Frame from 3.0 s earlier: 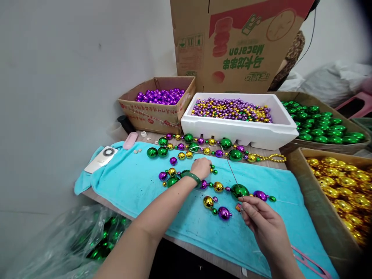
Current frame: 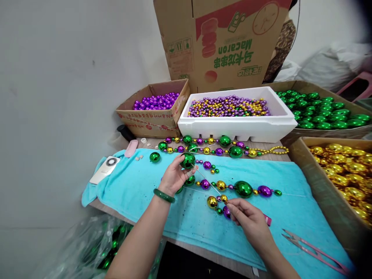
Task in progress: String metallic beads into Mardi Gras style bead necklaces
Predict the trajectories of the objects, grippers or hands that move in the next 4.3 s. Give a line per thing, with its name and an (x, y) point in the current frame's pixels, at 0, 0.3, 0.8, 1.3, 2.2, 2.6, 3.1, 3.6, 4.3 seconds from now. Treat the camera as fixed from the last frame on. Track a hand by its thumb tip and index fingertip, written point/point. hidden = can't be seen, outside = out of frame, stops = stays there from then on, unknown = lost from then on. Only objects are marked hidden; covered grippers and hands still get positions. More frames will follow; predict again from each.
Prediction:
long beading needle with thread: (210, 184) (211, 185) (212, 185) (214, 184) (226, 171) (221, 175) (213, 178) stops
small gold bead: (224, 198) (226, 199) (226, 200) (226, 198) (241, 194) (237, 196) (230, 198) stops
large green bead: (188, 160) (188, 161) (188, 162) (201, 170) (233, 181) (228, 183) (220, 186) stops
left hand: (185, 157)/(186, 157) (187, 158)/(184, 153) (189, 160)/(183, 154) (208, 178)/(189, 154) (197, 162)/(199, 163) (198, 156)/(201, 154) (194, 157)/(199, 155) (194, 161)/(195, 154) (195, 161)/(195, 157)
right hand: (227, 204)/(225, 207) (229, 205)/(227, 209) (229, 206)/(228, 210) (229, 204)/(227, 206) (242, 197)/(238, 199) (239, 200)/(235, 202) (232, 203)/(231, 208) (231, 205)/(230, 208) (230, 202)/(229, 207)

